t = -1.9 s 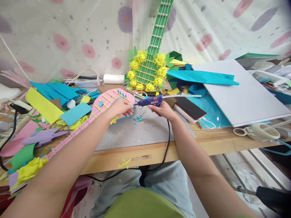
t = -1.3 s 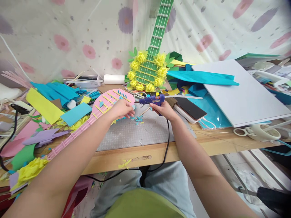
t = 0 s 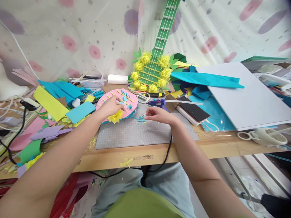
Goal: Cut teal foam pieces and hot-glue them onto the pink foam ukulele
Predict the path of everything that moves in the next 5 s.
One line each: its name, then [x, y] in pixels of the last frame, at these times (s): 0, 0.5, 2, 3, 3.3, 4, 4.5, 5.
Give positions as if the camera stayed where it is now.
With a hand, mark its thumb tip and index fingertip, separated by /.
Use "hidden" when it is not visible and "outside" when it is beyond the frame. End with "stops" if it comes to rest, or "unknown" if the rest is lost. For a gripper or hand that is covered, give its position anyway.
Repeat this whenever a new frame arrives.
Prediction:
left hand: [124, 108]/[121, 103] [126, 106]/[122, 105] [126, 110]/[125, 111] [128, 110]/[127, 110] [128, 110]/[127, 110] [130, 109]/[128, 110] [132, 110]/[126, 105] [130, 109]/[125, 103]
right hand: [145, 119]/[149, 117] [129, 107]/[128, 103] [129, 110]/[125, 101] [130, 105]/[128, 100] [130, 105]/[128, 100] [131, 103]/[129, 98] [137, 109]/[134, 103] [135, 111]/[132, 103]

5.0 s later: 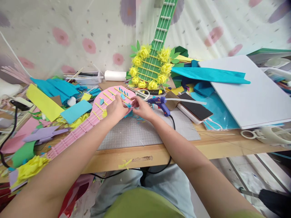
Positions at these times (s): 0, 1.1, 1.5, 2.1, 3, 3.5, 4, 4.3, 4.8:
left hand: [128, 108]/[122, 102] [130, 107]/[123, 98] [127, 99]/[120, 93] [106, 97]/[105, 96] [119, 103]/[121, 102] [119, 103]/[118, 103] [117, 97]/[115, 97] [117, 100]/[114, 100] [121, 101]/[118, 97]
right hand: [134, 110]/[130, 101] [135, 109]/[132, 101] [137, 109]/[133, 101] [138, 108]/[133, 100] [164, 113]/[174, 114] [155, 109]/[158, 106] [154, 107]/[156, 106] [154, 107]/[156, 106] [153, 102]/[153, 106]

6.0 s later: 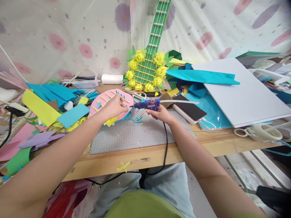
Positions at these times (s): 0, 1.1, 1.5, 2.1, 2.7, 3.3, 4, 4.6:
purple hot glue gun: [149, 105] [155, 103] stops
left hand: [128, 110]/[123, 103] [124, 104]/[124, 97] [123, 104]/[129, 90] [128, 106]/[136, 87] [128, 104]/[128, 90] [117, 95]/[117, 86] [113, 98]/[112, 90] [112, 99]/[111, 91]
right hand: [144, 111]/[149, 112] [150, 107]/[154, 109] [154, 118]/[161, 115] [131, 108]/[132, 99] [130, 104]/[132, 100] [133, 105]/[133, 105] [130, 108]/[129, 107] [131, 108]/[131, 106]

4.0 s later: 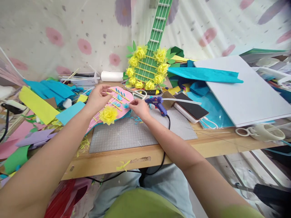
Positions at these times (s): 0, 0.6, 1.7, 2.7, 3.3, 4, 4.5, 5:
left hand: [113, 96]/[111, 88] [111, 97]/[110, 89] [113, 98]/[112, 89] [116, 98]/[115, 91] [114, 97]/[114, 92] [113, 98]/[108, 104] [114, 104]/[109, 103] [115, 100]/[110, 96]
right hand: [130, 106]/[129, 105] [131, 106]/[131, 104] [130, 106]/[130, 101] [131, 108]/[128, 102] [131, 106]/[131, 101] [160, 112]/[171, 113] [152, 107]/[156, 104] [153, 102]/[155, 104]

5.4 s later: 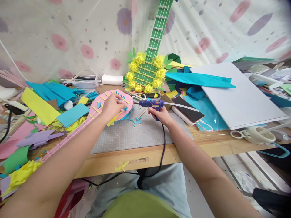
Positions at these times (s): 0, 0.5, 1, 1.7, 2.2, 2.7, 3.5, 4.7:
left hand: [126, 107]/[121, 100] [129, 107]/[124, 101] [129, 107]/[125, 102] [129, 106]/[124, 100] [123, 104]/[117, 100] [122, 107]/[116, 103] [121, 101]/[117, 102] unknown
right hand: [148, 108]/[150, 114] [146, 110]/[149, 113] [145, 110]/[149, 112] [149, 106]/[151, 111] [146, 108]/[150, 109] [145, 117]/[153, 115] [121, 105]/[129, 100] [138, 105]/[142, 102]

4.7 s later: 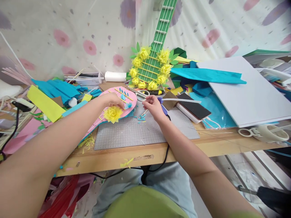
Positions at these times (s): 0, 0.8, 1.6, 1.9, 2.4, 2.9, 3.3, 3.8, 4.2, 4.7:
right hand: [142, 102]/[146, 99] [141, 103]/[144, 101] [136, 114]/[131, 110] [136, 113]/[131, 109] [136, 113]/[131, 109] [139, 111]/[133, 108] [155, 113]/[149, 114] [162, 113]/[167, 110] [153, 109]/[155, 105] [153, 108]/[156, 106]

